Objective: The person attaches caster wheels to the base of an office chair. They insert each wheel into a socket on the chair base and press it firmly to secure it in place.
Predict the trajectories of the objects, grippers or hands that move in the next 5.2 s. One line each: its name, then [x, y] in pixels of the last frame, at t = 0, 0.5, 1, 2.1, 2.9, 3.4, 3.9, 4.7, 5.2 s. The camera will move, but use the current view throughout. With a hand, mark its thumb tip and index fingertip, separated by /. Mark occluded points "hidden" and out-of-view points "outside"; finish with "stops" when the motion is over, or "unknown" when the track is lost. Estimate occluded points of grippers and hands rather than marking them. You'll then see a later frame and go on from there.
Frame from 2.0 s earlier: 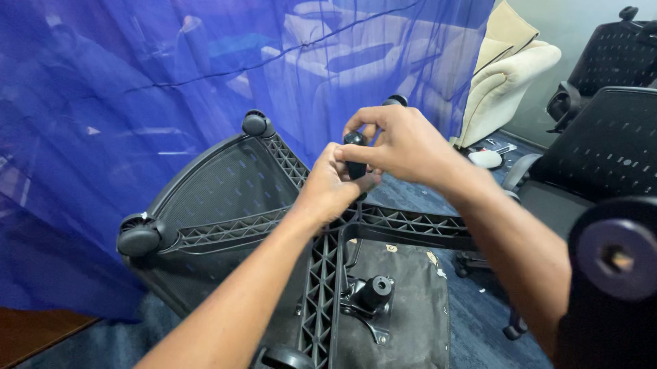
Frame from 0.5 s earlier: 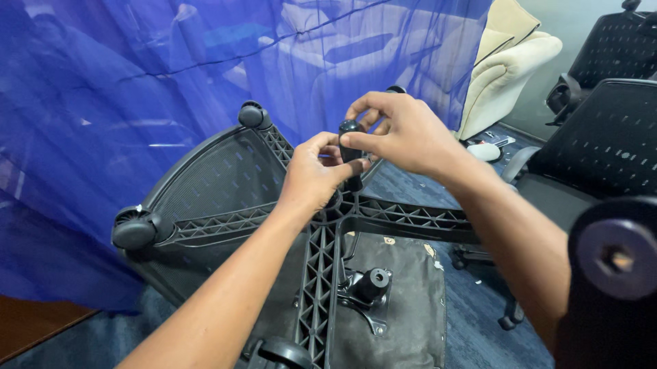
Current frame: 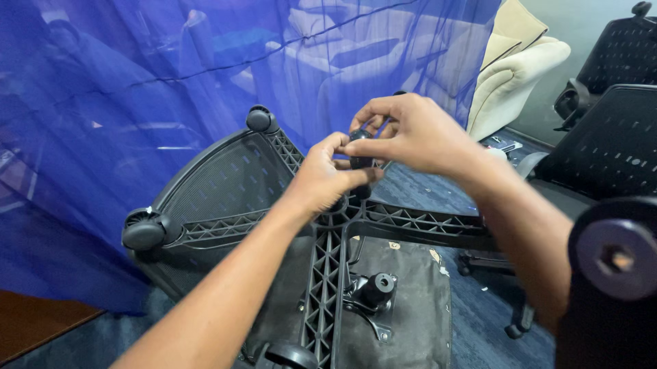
left hand: [374, 176]/[362, 155] [375, 174]/[359, 150] [367, 176]/[360, 147] [368, 170]/[356, 145] [354, 166]/[343, 135] [368, 171]/[348, 138] [361, 174]/[349, 141] [365, 178]/[347, 147] [362, 174]/[352, 147]
right hand: [359, 151]/[361, 133] [356, 155]/[364, 130] [358, 156]/[365, 130] [346, 149]/[361, 127] [350, 155]/[344, 114] [340, 153]/[352, 134] [341, 152]/[364, 130] [358, 152]/[353, 130] [360, 153]/[354, 137]

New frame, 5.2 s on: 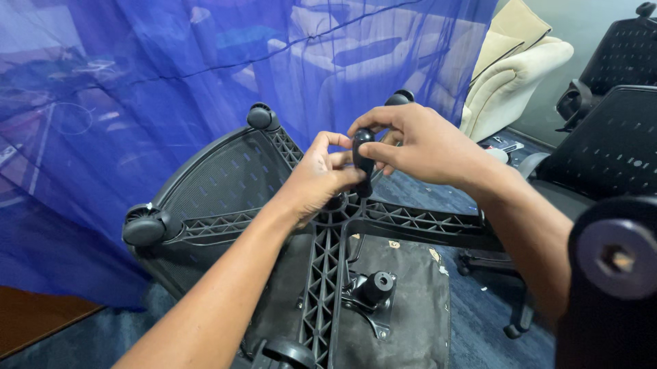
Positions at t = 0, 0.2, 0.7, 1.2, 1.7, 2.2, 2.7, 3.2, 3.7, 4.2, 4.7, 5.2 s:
left hand: [363, 172]/[352, 146] [370, 169]/[350, 142] [363, 164]/[342, 131] [359, 158]/[340, 131] [359, 154]/[341, 128] [360, 156]/[340, 130] [361, 155]/[346, 130] [361, 157]/[348, 125] [360, 159]/[345, 128] [360, 163]/[346, 133] [362, 166]/[347, 130] [367, 168]/[350, 133]
right hand: [361, 152]/[355, 135] [340, 148]/[369, 127] [345, 145]/[367, 129] [354, 141]/[349, 122] [359, 144]/[352, 129] [364, 136]/[352, 126] [365, 147]/[355, 126] [363, 145]/[352, 124] [353, 146]/[349, 113] [350, 145]/[363, 121] [342, 149]/[364, 128] [338, 147]/[359, 130]

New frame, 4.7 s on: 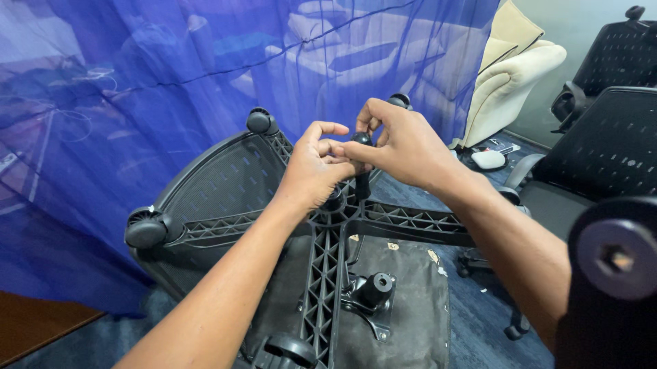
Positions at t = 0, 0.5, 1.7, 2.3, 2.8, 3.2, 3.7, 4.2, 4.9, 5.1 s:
black-handled screwdriver: [362, 171] [360, 170] [366, 171] [363, 172] [364, 172] [366, 171] [364, 123] [346, 165] [352, 164] [356, 162]
black five-leg chair base with casters: [332, 211] [332, 211] [332, 211] [332, 211] [332, 211] [332, 211] [332, 208] [345, 201] [349, 193] [355, 191]
left hand: [362, 167]/[346, 132] [367, 169]/[350, 135] [356, 167]/[350, 133] [356, 167]/[353, 131] [357, 171]/[355, 132] [354, 170]/[356, 139] [313, 224]/[294, 200] [346, 220]/[325, 216] [280, 203]/[267, 179] [289, 215]/[271, 195]
right hand: [342, 150]/[363, 129] [338, 149]/[358, 131] [350, 154]/[356, 132] [355, 157]/[352, 128] [351, 157]/[358, 126] [349, 151]/[377, 132] [356, 84]/[386, 80] [332, 148]/[359, 128] [338, 141]/[355, 127] [340, 139]/[358, 121]

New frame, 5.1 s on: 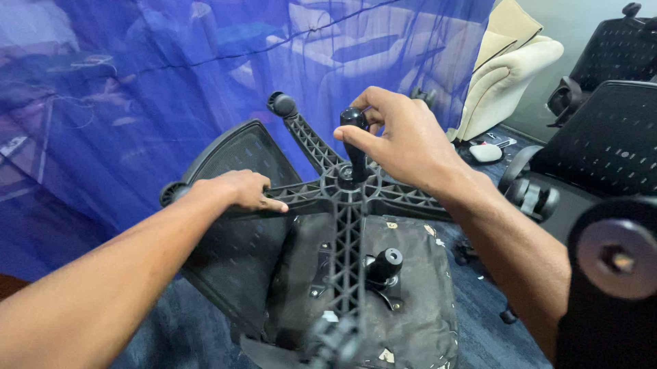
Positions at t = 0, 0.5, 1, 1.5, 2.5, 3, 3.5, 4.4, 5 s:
black-handled screwdriver: [356, 155] [350, 145] [355, 132] [350, 148] [359, 160] [329, 151] [324, 155] [328, 159] [333, 178]
black five-leg chair base with casters: [350, 187] [366, 187] [374, 179] [364, 171] [332, 190] [343, 184] [348, 185] [355, 208] [356, 215]
left hand: [285, 213]/[265, 194] [307, 234]/[298, 218] [329, 234]/[315, 233] [338, 230]/[327, 235] [339, 188]/[341, 172] [293, 197]/[298, 182] [295, 211]/[307, 203] [316, 213]/[317, 200] [336, 207]/[324, 203]
right hand: [342, 133]/[357, 116] [341, 124]/[359, 108] [350, 104]/[365, 92] [340, 118]/[353, 109] [360, 129]/[377, 120] [326, 122]/[346, 104] [319, 130]/[336, 120] [320, 135]/[329, 114] [318, 155]/[330, 138]

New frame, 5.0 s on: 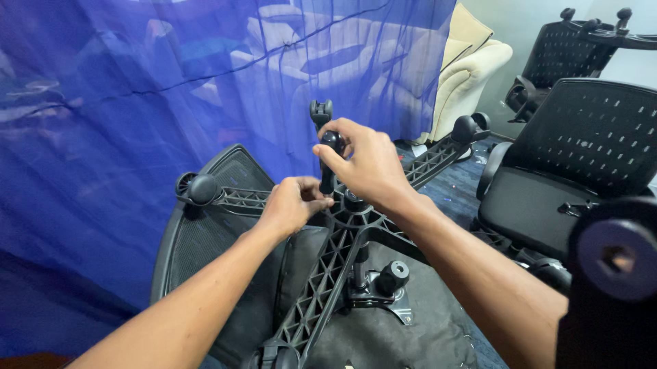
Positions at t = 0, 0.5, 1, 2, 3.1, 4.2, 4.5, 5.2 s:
left hand: [332, 201]/[319, 199] [323, 187]/[331, 178] [330, 182]/[318, 154] [331, 169]/[323, 144] [336, 182]/[333, 152] [323, 173]/[327, 143] [332, 177]/[325, 144] [316, 169]/[311, 144]
right hand: [314, 149]/[323, 132] [318, 151]/[313, 135] [312, 156]/[309, 126] [313, 148]/[337, 134] [315, 153]/[327, 141] [326, 154]/[318, 146] [296, 148]/[322, 135] [321, 155]/[309, 141]

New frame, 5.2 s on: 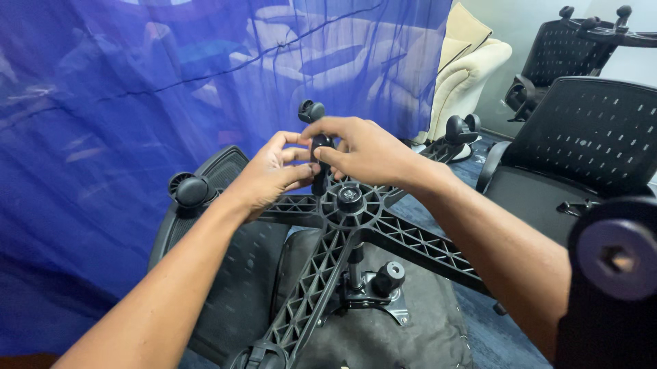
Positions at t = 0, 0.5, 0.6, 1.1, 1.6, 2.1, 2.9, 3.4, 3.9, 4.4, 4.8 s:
black-handled screwdriver: [320, 168] [318, 166] [319, 166] [317, 167] [316, 168] [318, 169] [305, 167] stops
right hand: [318, 155]/[307, 141] [310, 149]/[302, 133] [315, 153]/[305, 139] [313, 152]/[301, 141] [312, 153]/[302, 139] [310, 154]/[300, 137] [295, 153]/[303, 129] [299, 150]/[291, 136] [303, 144]/[291, 135] [302, 152]/[293, 138] [290, 150]/[312, 131]

